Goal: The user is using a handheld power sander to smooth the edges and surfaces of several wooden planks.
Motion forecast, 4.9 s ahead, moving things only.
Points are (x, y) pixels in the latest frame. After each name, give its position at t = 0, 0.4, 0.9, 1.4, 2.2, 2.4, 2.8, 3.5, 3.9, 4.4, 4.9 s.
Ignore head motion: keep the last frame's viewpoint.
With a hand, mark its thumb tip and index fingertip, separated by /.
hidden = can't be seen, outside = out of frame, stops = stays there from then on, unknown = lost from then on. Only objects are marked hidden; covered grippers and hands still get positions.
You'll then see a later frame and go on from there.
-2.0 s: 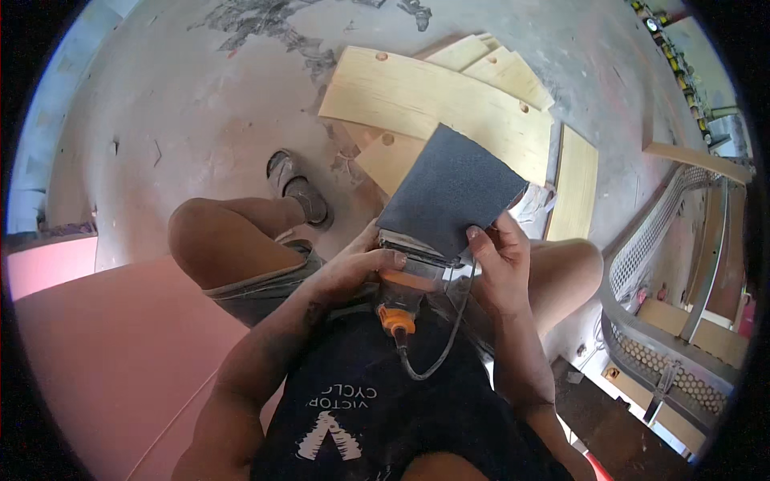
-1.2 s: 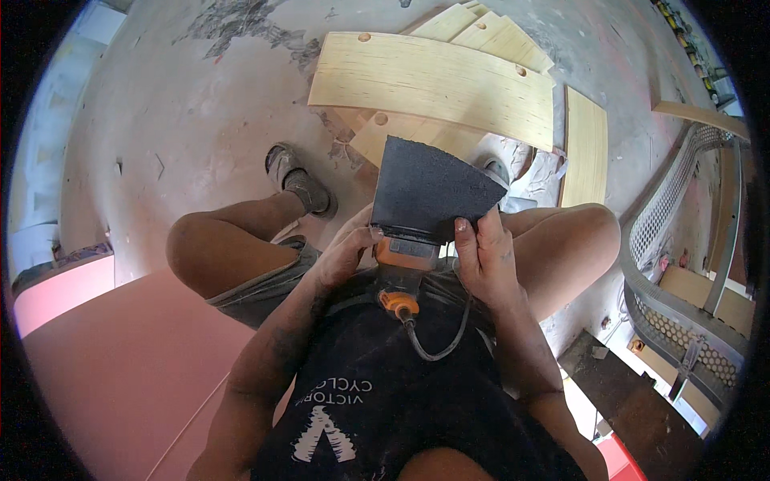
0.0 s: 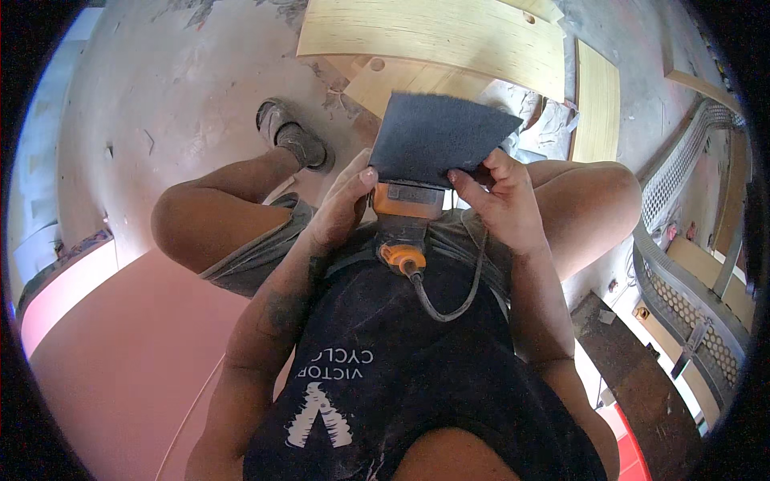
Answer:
dark sandpaper sheet: (439, 138) (435, 129) (440, 129) (420, 124) (428, 123) (428, 123) (428, 123) (431, 123) (431, 128) (433, 133) (434, 136)
left hand: (371, 169)/(392, 152) (340, 144)/(396, 149) (379, 164)/(397, 149) (377, 165)/(392, 155) (358, 162)/(394, 159) (354, 158)/(393, 159) (355, 159)/(392, 158) (379, 166)/(396, 161) (378, 168)/(395, 158) (383, 209)/(392, 170) (378, 222)/(393, 176)
right hand: (451, 178)/(451, 156) (452, 175)/(453, 163) (456, 176)/(458, 164) (456, 168)/(451, 160) (430, 180)/(423, 166) (429, 180)/(422, 167) (430, 181)/(421, 168) (432, 179)/(426, 169) (434, 172)/(425, 165) (435, 177)/(425, 162) (438, 181)/(428, 163)

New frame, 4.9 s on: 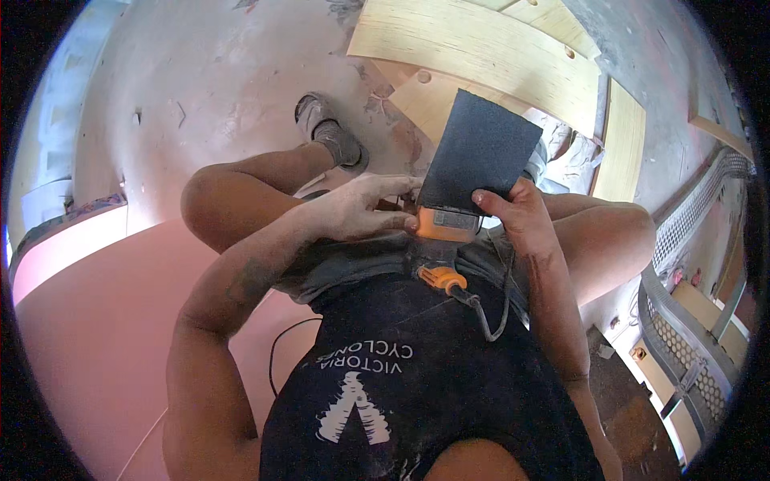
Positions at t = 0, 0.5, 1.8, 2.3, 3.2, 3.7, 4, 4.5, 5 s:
orange and grey power sander: (443, 240) (438, 244) (477, 136) (473, 141) (445, 207) (431, 210) (429, 215) (428, 224) (431, 231)
dark sandpaper sheet: (479, 154) (465, 156) (416, 48) (431, 85) (441, 139) (440, 154) (436, 164) (436, 175) (438, 181)
left hand: (416, 226)/(434, 186) (398, 212)/(416, 199) (408, 87)/(417, 68) (392, 106)/(408, 114) (429, 225)/(448, 156) (421, 226)/(422, 149) (419, 213)/(416, 162) (414, 169)/(410, 168) (418, 188)/(423, 167)
right hand: (477, 196)/(469, 178) (471, 196)/(463, 187) (476, 175)/(469, 147) (468, 188)/(522, 148) (504, 174)/(498, 125) (472, 172)/(453, 164) (490, 152)/(452, 162) (464, 177)/(448, 169) (459, 186)/(448, 171)

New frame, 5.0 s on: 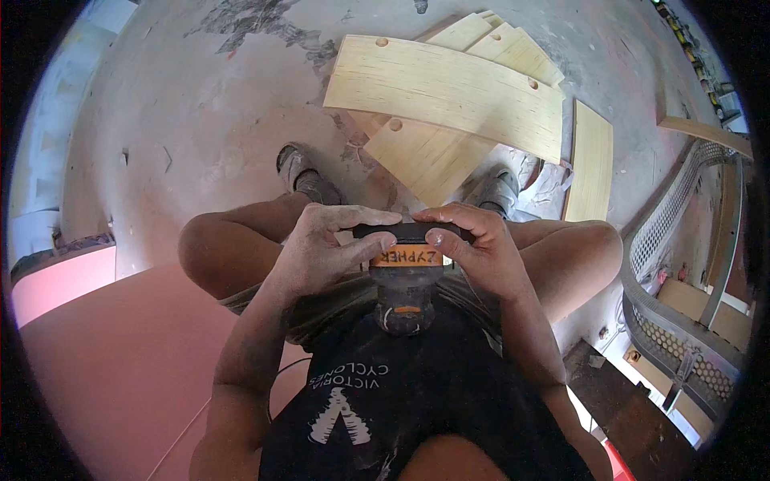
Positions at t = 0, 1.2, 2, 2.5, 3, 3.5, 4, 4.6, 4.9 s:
orange and grey power sander: (405, 277) (409, 275) (413, 280) (413, 280) (411, 277) (410, 279) (406, 281) (402, 287) (397, 294)
dark sandpaper sheet: (409, 232) (414, 233) (415, 238) (420, 240) (416, 237) (415, 239) (406, 241) (399, 247) (398, 260)
left hand: (391, 241)/(395, 220) (393, 234)/(402, 222) (397, 241)/(408, 228) (395, 243)/(409, 229) (391, 239)/(403, 224) (388, 243)/(401, 228) (365, 248)/(397, 232) (381, 234)/(390, 230) (424, 219)/(415, 218)
right hand: (428, 235)/(418, 221) (437, 234)/(429, 223) (432, 239)/(434, 230) (443, 243)/(434, 234) (445, 243)/(433, 233) (456, 243)/(437, 233) (444, 253)/(426, 239) (435, 255)/(414, 246) (432, 264)/(413, 252)

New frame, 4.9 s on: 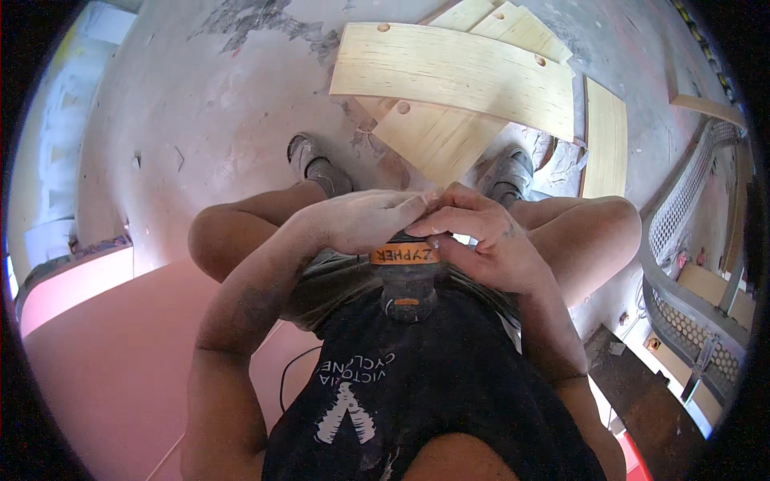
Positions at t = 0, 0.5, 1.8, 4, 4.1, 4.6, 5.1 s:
orange and grey power sander: (407, 272) (409, 268) (407, 270) (465, 136) (468, 136) (541, 125) (564, 68)
dark sandpaper sheet: (407, 237) (430, 222) (426, 228) hidden hidden hidden hidden
wooden plank with two round holes: (456, 73) (456, 73) (456, 73) (468, 79) (479, 71) (432, 96) (418, 101)
left hand: (431, 193)/(425, 195) (428, 223)/(419, 214) (423, 235)/(419, 223) (424, 41)/(411, 29) (430, 42)/(415, 25) (383, 104)/(366, 89) (414, 111)/(397, 98)
right hand: (442, 239)/(421, 226) (428, 265)/(424, 201) (430, 250)/(418, 215) (460, 166)/(505, 148) (463, 166)/(506, 146) (548, 148)/(589, 131) (576, 73)/(604, 42)

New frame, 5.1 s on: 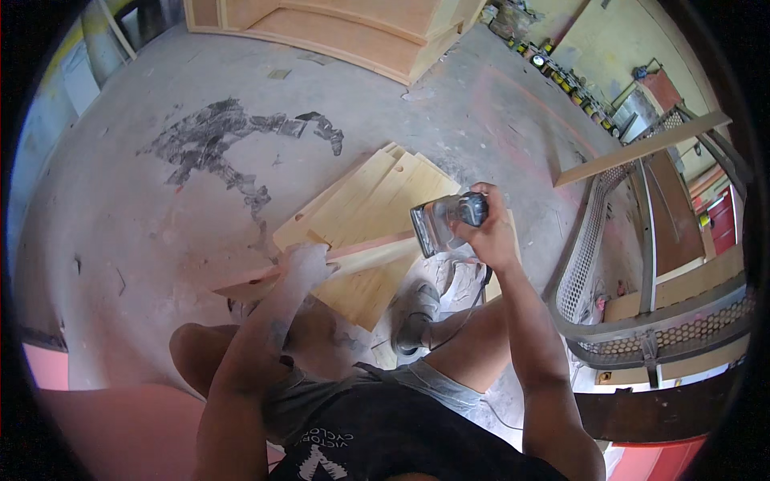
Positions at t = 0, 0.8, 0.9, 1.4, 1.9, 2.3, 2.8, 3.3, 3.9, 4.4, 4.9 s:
orange and grey power sander: (448, 221) (429, 223) (455, 215) (467, 201) (405, 226) (477, 202) (445, 215) (402, 225) (480, 195) (442, 203) (447, 201)
wooden plank with two round holes: (339, 260) (348, 261) (350, 256) (360, 244) (366, 243) (368, 246) (366, 249) (363, 251) (374, 246) (368, 247) (368, 249)
left hand: (337, 269)/(322, 258) (333, 273)/(315, 267) (334, 271)/(317, 265) (357, 256)/(339, 249) (353, 259)/(336, 251) (356, 258)/(340, 253) stops
right hand: (457, 222)/(477, 191) (432, 219)/(441, 187) (457, 212)/(466, 182) (471, 196)/(483, 171) (412, 233)/(414, 197) (478, 198)/(489, 174) (450, 217)/(455, 185) (409, 224)/(419, 189) (483, 187)/(492, 166) (446, 200)/(453, 172) (447, 194)/(457, 168)

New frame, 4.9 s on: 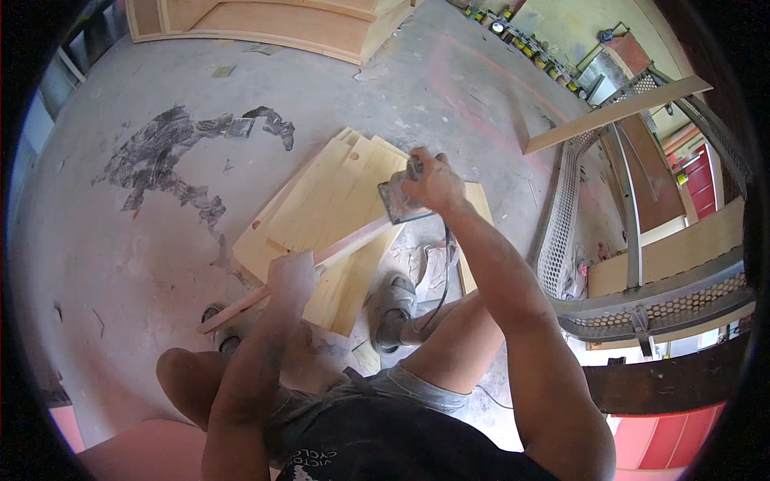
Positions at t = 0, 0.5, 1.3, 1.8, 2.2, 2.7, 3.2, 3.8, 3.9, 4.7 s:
orange and grey power sander: (407, 192) (351, 228) (405, 191) (416, 191) (443, 174) (372, 211) (438, 173) (387, 196) (424, 180) (408, 191)
right hand: (405, 185)/(414, 154) (356, 226)/(363, 187) (407, 183)/(420, 153) (411, 183)/(427, 148) (441, 161)/(457, 137) (370, 213)/(385, 172) (431, 161)/(449, 137) (384, 190)/(403, 155) (418, 167)/(438, 140) (404, 188)/(416, 150)

